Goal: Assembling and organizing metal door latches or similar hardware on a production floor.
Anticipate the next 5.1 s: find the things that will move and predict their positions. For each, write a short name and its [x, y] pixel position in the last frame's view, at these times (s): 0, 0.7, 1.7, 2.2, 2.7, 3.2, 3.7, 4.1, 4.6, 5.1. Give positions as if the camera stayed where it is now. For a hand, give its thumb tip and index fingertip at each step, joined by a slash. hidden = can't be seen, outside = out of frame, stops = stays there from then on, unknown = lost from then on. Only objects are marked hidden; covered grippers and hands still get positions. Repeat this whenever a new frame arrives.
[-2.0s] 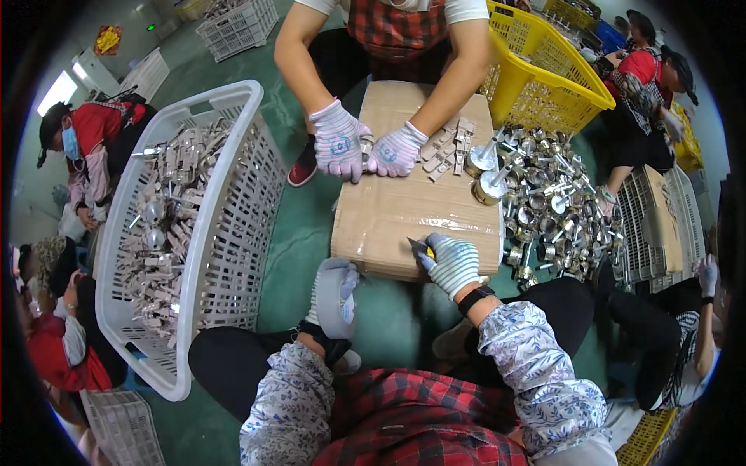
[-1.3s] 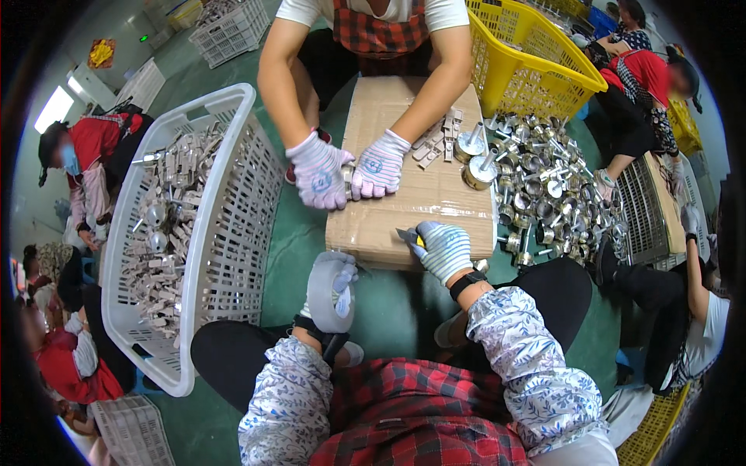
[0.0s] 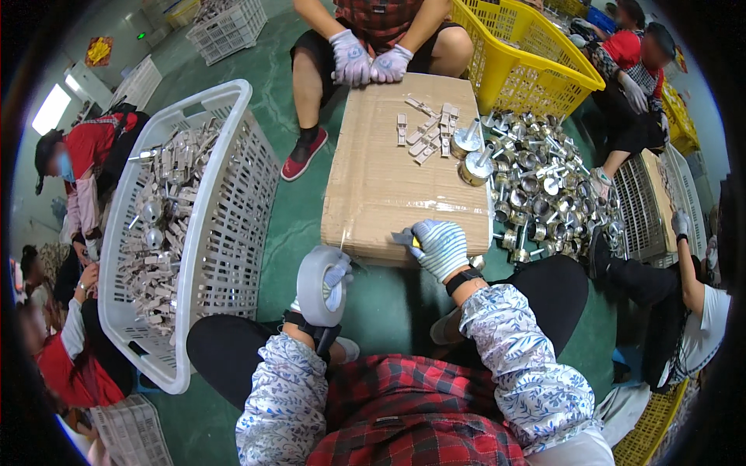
roll of clear tape: [322, 287] [326, 290] [337, 293] [345, 298] [347, 299] [357, 310] [313, 307] [326, 267] [358, 233] [372, 238]
yellow utility knife: [413, 241] [414, 241] [405, 238] [349, 251] hidden hidden hidden [405, 185] [411, 181] [422, 174]
left hand: [345, 263]/[342, 256] [343, 266]/[342, 257] [352, 267]/[350, 277] [342, 254]/[348, 263] [336, 255]/[335, 265] [352, 266]/[354, 272] [330, 267]/[331, 254] [361, 240]/[359, 226] [378, 193]/[387, 157] [392, 190]/[403, 164]
right hand: [411, 242]/[418, 235] [412, 241]/[418, 234] [400, 240]/[409, 232] [353, 257]/[361, 254] [359, 255]/[364, 255] [365, 264]/[366, 260] [424, 246]/[420, 238] [386, 203]/[389, 200] [390, 191]/[392, 185] [403, 179]/[403, 185]

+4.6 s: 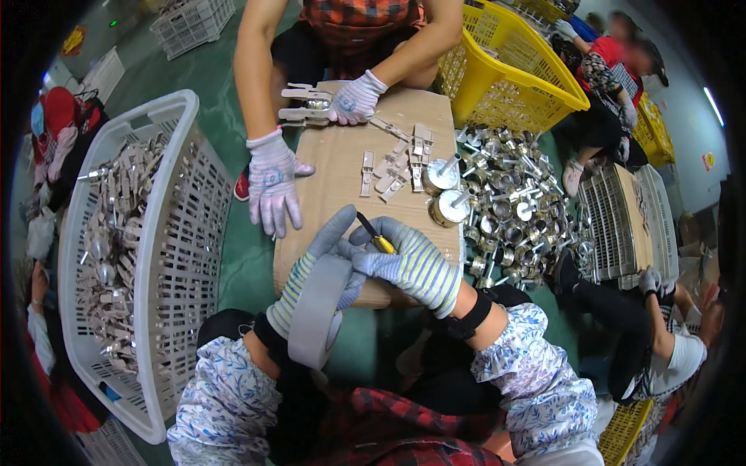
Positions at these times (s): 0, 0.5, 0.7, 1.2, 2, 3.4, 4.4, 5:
roll of clear tape: [318, 310] [334, 310] [340, 313] [330, 314] [341, 315] [316, 296] [348, 253] [283, 212]
yellow utility knife: [379, 240] [392, 231] [394, 228] [403, 224] [390, 235] [394, 197] [416, 194] [361, 210]
left hand: [339, 262]/[351, 213] [356, 254]/[370, 217] [367, 275]/[377, 262] [354, 259]/[367, 238] [362, 240]/[378, 225] [349, 262]/[345, 247] [399, 229]/[386, 213] [298, 165]/[299, 155]
right hand: [354, 257]/[355, 241] [370, 240]/[369, 240] [375, 237]/[374, 237] [378, 227]/[378, 232] [361, 248]/[369, 231] [370, 202]/[379, 196] [406, 167]/[411, 168] [348, 220]/[349, 218]

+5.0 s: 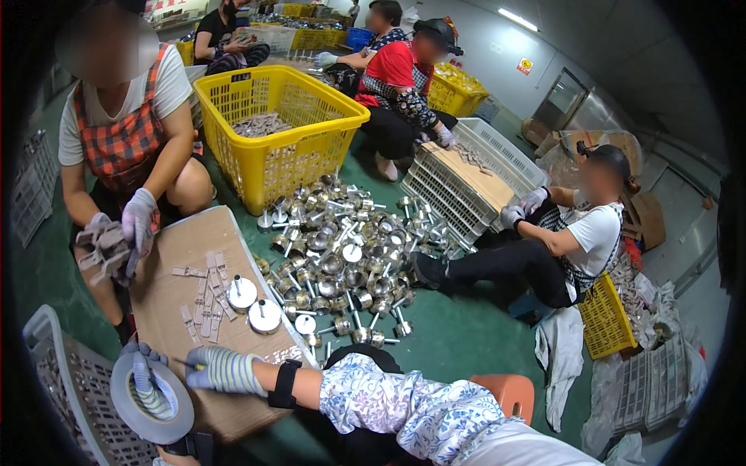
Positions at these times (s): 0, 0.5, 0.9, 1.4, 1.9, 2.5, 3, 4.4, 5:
roll of clear tape: [152, 397] [151, 396] [150, 393] [151, 393] [152, 393] [130, 384] outside outside hidden
yellow utility knife: [196, 366] hidden hidden hidden hidden hidden hidden [265, 402] [246, 416]
left hand: [136, 358]/[134, 345] [137, 360]/[135, 346] [136, 360]/[133, 346] [165, 416]/[154, 405] [175, 436]/[161, 427] [153, 417]/[140, 404] [204, 445]/[192, 437] [234, 464]/[222, 448] [236, 462]/[226, 454]
right hand: [190, 382]/[194, 375] [259, 403]/[252, 395] [257, 410]/[251, 405] [256, 414]/[250, 406] [257, 412]/[251, 406] [262, 409]/[259, 403] [278, 403]/[274, 397] [278, 405]/[278, 398] [269, 412]/[264, 406]

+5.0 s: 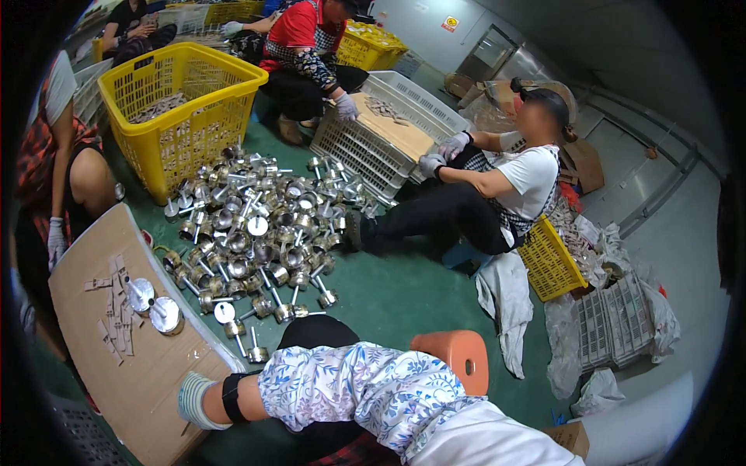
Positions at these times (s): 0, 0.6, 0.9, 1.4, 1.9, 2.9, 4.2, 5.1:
yellow utility knife: [188, 426] [188, 429] [187, 430] [188, 431] [188, 431] [167, 402] [178, 383] [178, 383]
right hand: [207, 417]/[201, 411] [207, 419]/[200, 413] [206, 419]/[199, 414] [207, 421]/[198, 414] [207, 420]/[197, 413] [180, 394]/[171, 385] [331, 386]/[333, 380] [328, 405]/[334, 400]

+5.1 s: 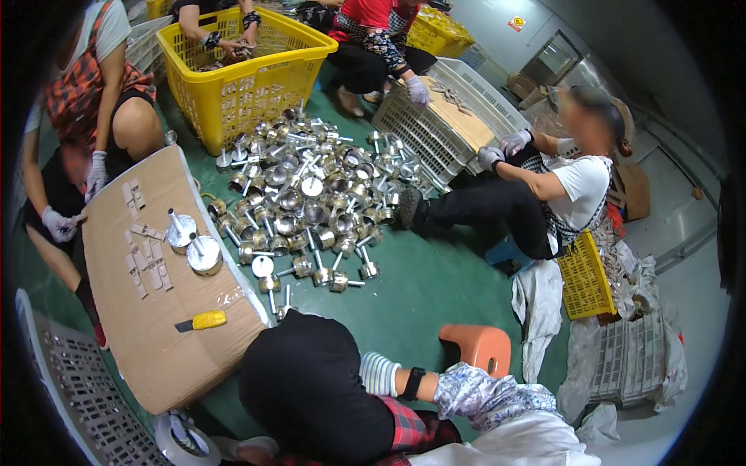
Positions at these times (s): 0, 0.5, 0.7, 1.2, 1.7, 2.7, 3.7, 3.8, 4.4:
yellow utility knife: [204, 320] [204, 320] [204, 320] [204, 320] [204, 320] [204, 320] [204, 320] [204, 320] [206, 342]
left hand: [193, 427]/[180, 414] [190, 427]/[181, 415] [192, 427]/[185, 417] [189, 425]/[180, 417] [176, 417]/[178, 412] [187, 413]/[187, 410] [189, 428]/[176, 416] [190, 425]/[177, 413] [200, 428]/[176, 414]
right hand: [348, 376]/[355, 372] [345, 376]/[350, 375] [349, 375]/[353, 372] [345, 374]/[353, 372] [367, 365]/[373, 358] outside [226, 326]/[223, 320] [230, 325]/[226, 319] [222, 338]/[217, 331]

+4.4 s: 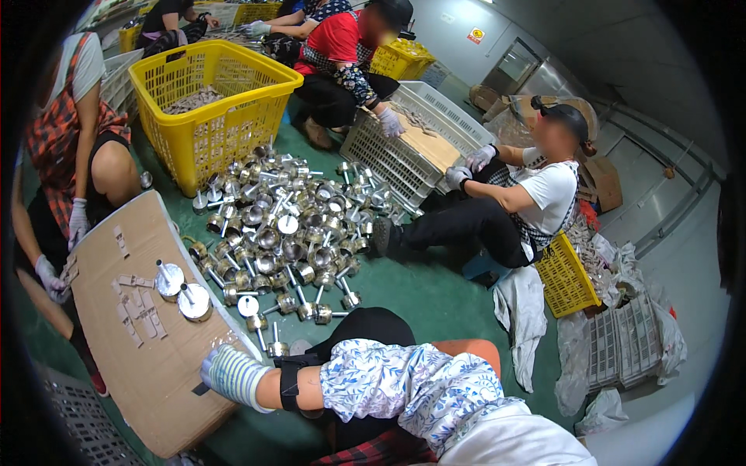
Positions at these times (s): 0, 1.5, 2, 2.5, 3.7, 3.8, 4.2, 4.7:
right hand: [220, 380]/[214, 373] [236, 394]/[225, 383] stops

